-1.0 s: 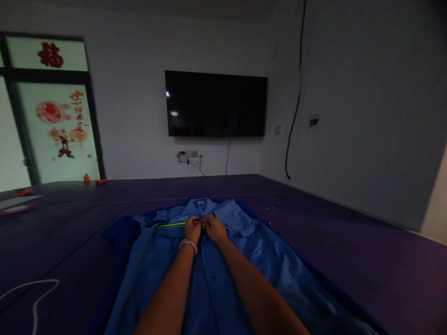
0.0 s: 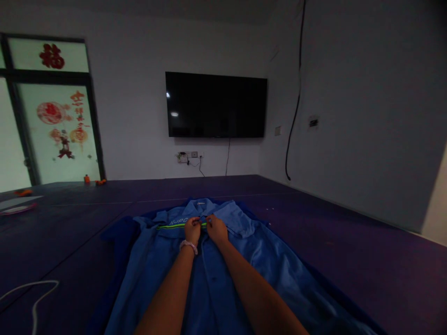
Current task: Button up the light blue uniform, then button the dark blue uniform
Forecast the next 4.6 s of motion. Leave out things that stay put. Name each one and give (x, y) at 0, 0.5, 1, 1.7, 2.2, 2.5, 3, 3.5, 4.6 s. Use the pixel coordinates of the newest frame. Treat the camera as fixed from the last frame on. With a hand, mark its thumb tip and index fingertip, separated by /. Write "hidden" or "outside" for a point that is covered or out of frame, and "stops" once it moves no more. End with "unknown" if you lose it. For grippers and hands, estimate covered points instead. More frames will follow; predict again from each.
left hand: (200, 223)/(201, 219) (200, 223)/(200, 219) (200, 223)/(200, 219) (200, 223)/(200, 219) (200, 223)/(199, 218) (200, 222)/(199, 218) (202, 223)/(200, 217) (202, 224)/(201, 218) (200, 250)/(204, 254)
right hand: (209, 223)/(206, 220) (209, 224)/(206, 222) (209, 225)/(206, 224) (208, 225)/(205, 224) (208, 226)/(204, 219) (206, 224)/(202, 219) (207, 224)/(205, 221) (206, 225)/(205, 221) (204, 243)/(205, 249)

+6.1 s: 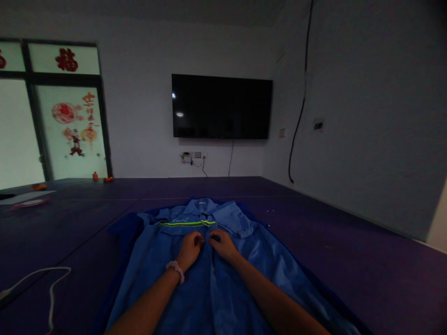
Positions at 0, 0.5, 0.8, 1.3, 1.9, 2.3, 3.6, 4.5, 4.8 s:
left hand: (203, 243)/(205, 244) (202, 242)/(204, 243) (201, 240)/(203, 242) (202, 242)/(204, 243) (201, 243)/(206, 245) (201, 243)/(208, 239) (201, 243)/(203, 234) stops

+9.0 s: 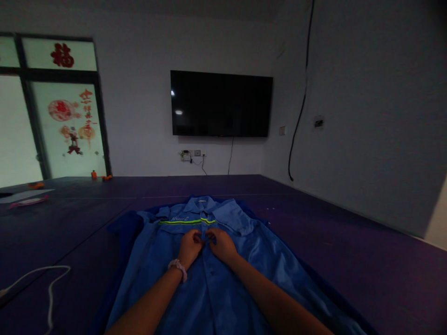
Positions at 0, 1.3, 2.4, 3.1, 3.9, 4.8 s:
left hand: (203, 243)/(203, 235) (198, 240)/(200, 226) (200, 243)/(203, 229) (201, 242)/(202, 228) (204, 243)/(202, 231) (200, 242)/(202, 231)

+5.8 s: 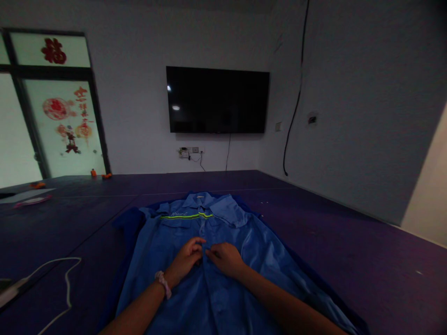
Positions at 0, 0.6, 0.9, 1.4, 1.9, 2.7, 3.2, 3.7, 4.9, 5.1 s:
left hand: (202, 256)/(206, 244) (201, 268)/(212, 246) (202, 267)/(212, 246) (202, 266)/(210, 249) (208, 266)/(211, 246) (205, 259)/(206, 241) (201, 261)/(206, 242) (202, 260)/(205, 245) stops
right hand: (207, 253)/(211, 261) (203, 265)/(211, 267) (204, 263)/(211, 268) (200, 272)/(209, 267) (212, 258)/(213, 264) (210, 244)/(208, 259) (212, 258)/(206, 258) (211, 258)/(207, 259) (212, 261)/(206, 263) (212, 263)/(207, 263)

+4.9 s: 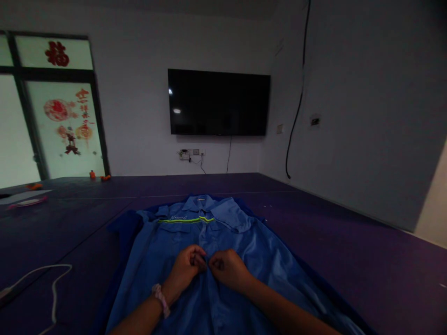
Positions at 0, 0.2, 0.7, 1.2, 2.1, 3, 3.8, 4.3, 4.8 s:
left hand: (204, 269)/(205, 256) (206, 268)/(206, 258) (200, 273)/(211, 272) (197, 273)/(203, 272) (201, 267)/(202, 273) (201, 267)/(202, 270) stops
right hand: (214, 270)/(207, 271) (214, 271)/(208, 271) (214, 272)/(209, 272) (213, 271)/(208, 272) (212, 273)/(207, 272) (212, 269)/(208, 271) (215, 276)/(215, 282) stops

